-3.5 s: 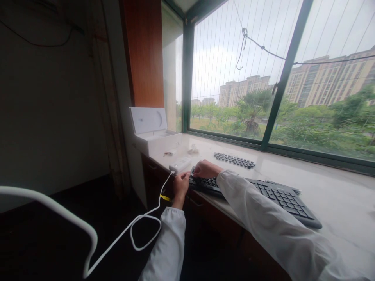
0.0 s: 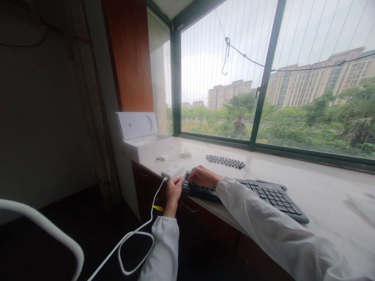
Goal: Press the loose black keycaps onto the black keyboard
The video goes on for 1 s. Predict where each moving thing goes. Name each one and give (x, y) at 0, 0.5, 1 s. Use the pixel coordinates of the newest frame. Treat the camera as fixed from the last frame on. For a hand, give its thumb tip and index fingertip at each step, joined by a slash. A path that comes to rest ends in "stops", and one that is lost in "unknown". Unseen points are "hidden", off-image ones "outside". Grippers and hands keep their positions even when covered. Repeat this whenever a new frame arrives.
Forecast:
right hand: (193, 179)/(189, 183) (192, 183)/(187, 187) (194, 170)/(191, 173)

